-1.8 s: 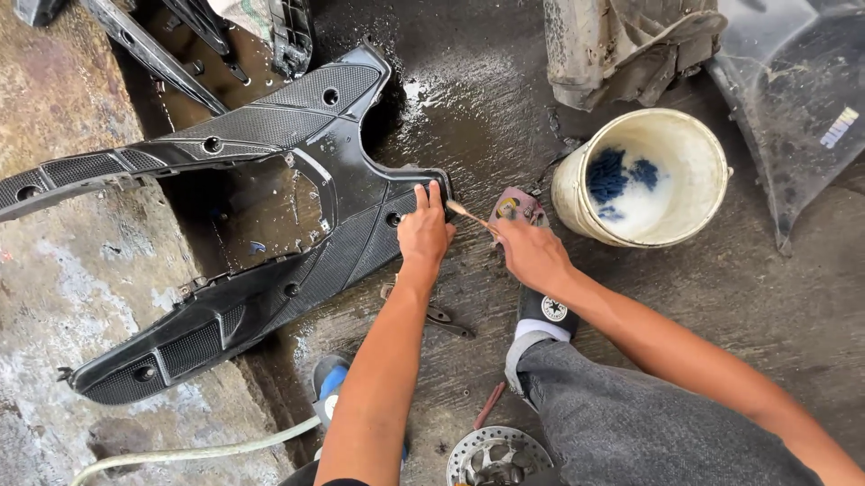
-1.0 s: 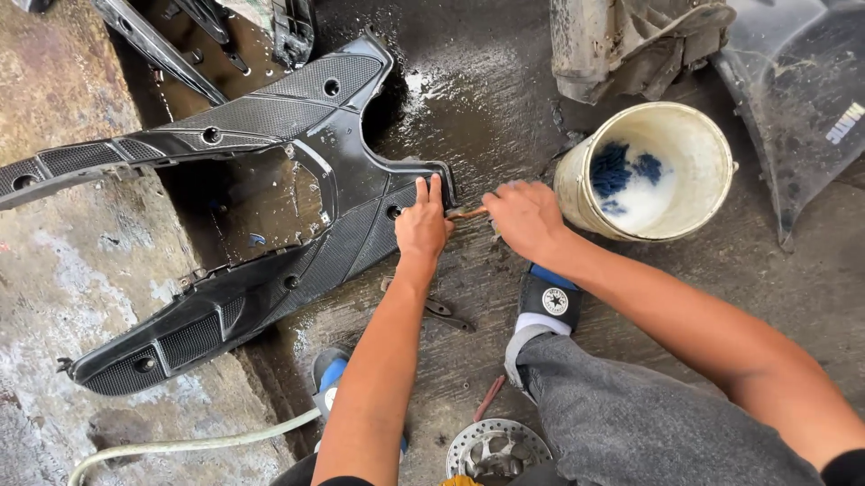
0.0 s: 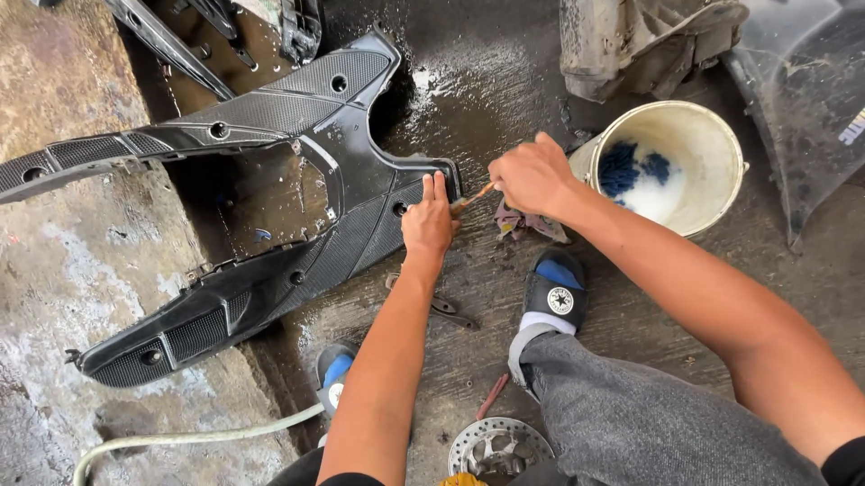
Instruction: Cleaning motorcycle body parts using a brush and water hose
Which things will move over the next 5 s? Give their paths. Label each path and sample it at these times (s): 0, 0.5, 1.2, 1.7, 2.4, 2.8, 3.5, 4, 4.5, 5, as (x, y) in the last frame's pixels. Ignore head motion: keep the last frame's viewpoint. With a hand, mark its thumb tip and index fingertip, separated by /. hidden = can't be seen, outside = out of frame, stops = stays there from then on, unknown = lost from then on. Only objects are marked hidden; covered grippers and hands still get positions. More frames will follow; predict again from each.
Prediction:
toothbrush with orange-brown handle: (477, 197) (477, 178) (450, 154) (454, 144) (434, 147) (465, 137) (479, 172) (479, 163) (479, 161) (425, 170)
black scooter floorboard panel: (351, 170) (354, 172) (355, 163) (360, 160) (362, 152) (363, 149) (364, 149) (366, 150) (363, 145) (351, 149)
left hand: (451, 222)/(434, 174) (451, 217)/(434, 175) (453, 211)/(439, 171) (459, 211)/(445, 170) (460, 208)/(447, 165) (461, 207)/(450, 166) (458, 207)/(446, 166) (465, 206)/(448, 165) (449, 209)/(430, 178) (238, 264)/(223, 246)
right hand: (501, 180)/(500, 186) (510, 182)/(513, 186) (481, 163)/(480, 165) (485, 152)/(484, 151) (465, 152)/(464, 153) (493, 151)/(490, 150) (504, 188)/(506, 186) (502, 180)/(502, 179) (506, 177)/(508, 168) (449, 149)/(455, 143)

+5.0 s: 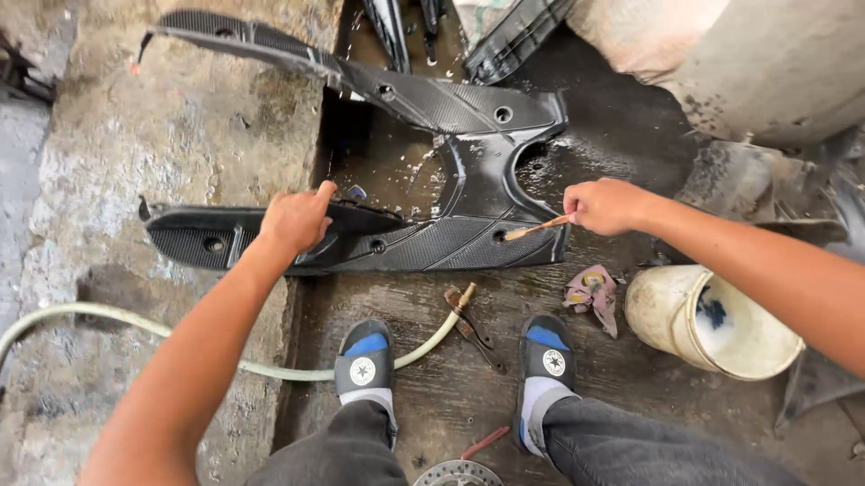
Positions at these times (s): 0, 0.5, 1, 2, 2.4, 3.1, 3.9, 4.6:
toothbrush with orange-brown handle: (539, 227) (502, 211) (463, 224) (474, 214) (463, 225) (426, 248) (460, 228) (469, 222)
black scooter floorboard panel: (482, 177) (473, 156) (473, 160) (475, 164) (471, 163) (476, 162) stops
right hand: (574, 222)/(576, 219) (529, 222)/(528, 225) (483, 237)/(481, 237) (499, 220)/(496, 220) (489, 229)/(487, 230) (452, 253)/(450, 254) (483, 240)/(480, 241) (491, 238)/(488, 238)

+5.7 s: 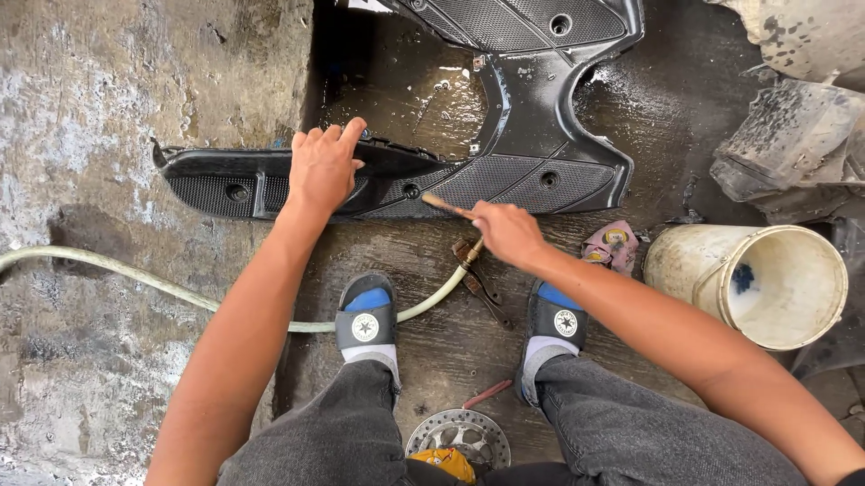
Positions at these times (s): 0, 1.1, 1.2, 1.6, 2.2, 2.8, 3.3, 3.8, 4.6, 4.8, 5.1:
toothbrush with orange-brown handle: (453, 209) (488, 200) (498, 194) (496, 202) (489, 204) (529, 176) (504, 180) (494, 180) (525, 155) (486, 176) (498, 174)
black scooter floorboard panel: (531, 107) (535, 100) (535, 101) (537, 101) (537, 101) (538, 100) (544, 95) (542, 98) (533, 100) (539, 77) (538, 88)
left hand: (355, 163)/(359, 123) (355, 160)/(358, 119) (356, 159)/(359, 118) (357, 158)/(361, 118) (357, 157)/(359, 117) (357, 155)/(360, 116) (360, 154)/(363, 111) (360, 155)/(363, 115) (362, 149)/(378, 123) (357, 196)/(383, 124) (350, 171)/(383, 125)
right hand: (480, 220)/(475, 225) (513, 217)/(507, 218) (521, 213)/(517, 216) (518, 220)/(517, 221) (513, 222)/(510, 224) (548, 198)/(547, 199) (529, 196)/(527, 201) (519, 195)/(513, 199) (549, 168)/(551, 168) (500, 195)/(498, 194) (508, 198)/(507, 193)

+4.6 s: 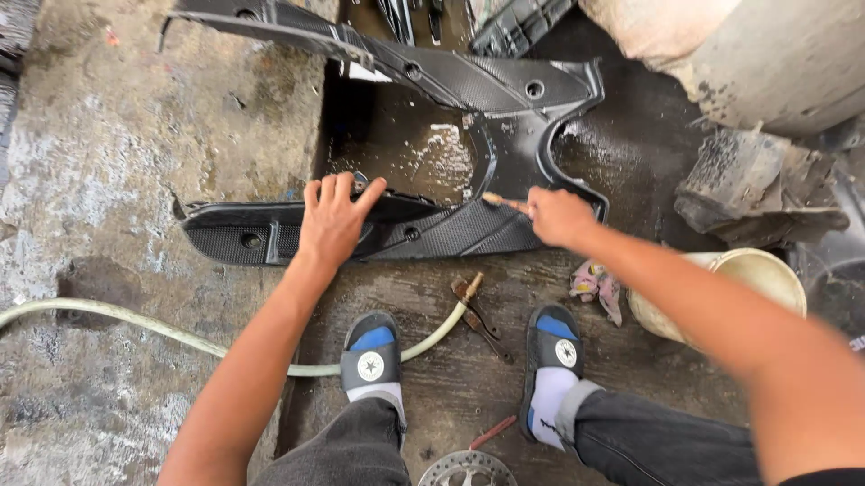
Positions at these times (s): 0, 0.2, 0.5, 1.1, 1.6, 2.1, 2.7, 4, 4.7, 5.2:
toothbrush with orange-brown handle: (510, 204) (475, 223) (486, 221) (443, 244) (399, 263) (419, 257) (473, 249) (406, 250) (443, 254) (450, 249)
black scooter floorboard panel: (515, 158) (518, 139) (519, 147) (516, 147) (510, 153) (514, 151) (516, 148) (514, 155) (523, 158) (515, 157)
left hand: (363, 204)/(378, 181) (356, 247)/(382, 181) (349, 224)/(382, 183) (344, 243)/(382, 182) stops
right hand: (532, 214)/(534, 215) (489, 240)/(487, 239) (496, 243)/(495, 239) (457, 267)/(454, 264) (415, 286)/(413, 280) (431, 282)/(427, 279) (478, 277)/(479, 272) (422, 232)/(429, 235) (453, 241)/(454, 240) (475, 253)/(480, 253)

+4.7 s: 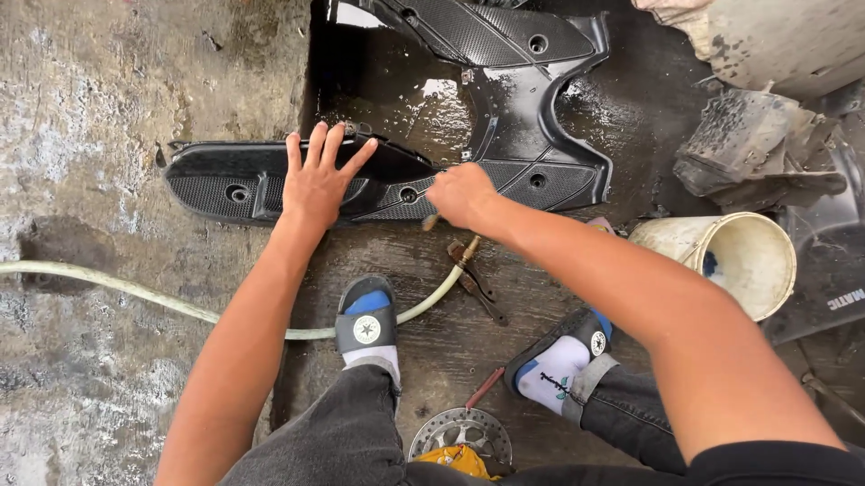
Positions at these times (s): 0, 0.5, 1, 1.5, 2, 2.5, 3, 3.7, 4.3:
toothbrush with orange-brown handle: (434, 219) (441, 214) (432, 205) (454, 196) (498, 175) (483, 192) (394, 210) (400, 223) (462, 186)
right hand: (444, 205)/(445, 204) (467, 218)/(471, 218) (455, 217)/(456, 221) (475, 211)/(474, 211) (514, 194)/(510, 196) (502, 210)/(501, 211) (413, 227)/(414, 228) (422, 236)/(424, 234) (477, 206)/(475, 207)

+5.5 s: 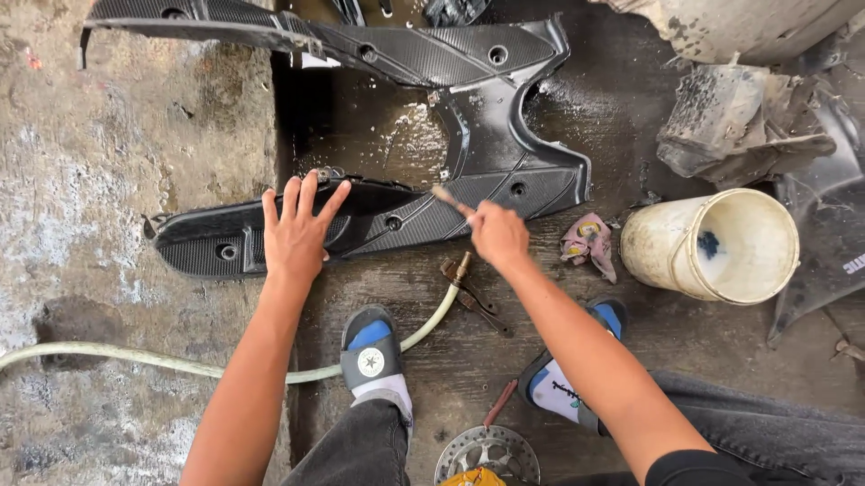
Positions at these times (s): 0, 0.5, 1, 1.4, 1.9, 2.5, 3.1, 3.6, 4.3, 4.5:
toothbrush with orange-brown handle: (457, 205) (443, 211) (413, 230) (390, 247) (371, 267) (391, 261) (384, 239) (420, 225) (424, 228) (435, 223)
black scooter floorboard panel: (488, 128) (483, 132) (480, 137) (470, 139) (470, 141) (475, 138) (479, 138) (485, 134) stops
right hand: (475, 221)/(472, 224) (465, 227)/(463, 228) (431, 246)/(434, 245) (403, 268)/(408, 268) (388, 287)/(394, 286) (404, 280)/(409, 281) (399, 257)/(405, 257) (432, 244)/(436, 249) (441, 244)/(443, 247) (453, 243)/(443, 238)

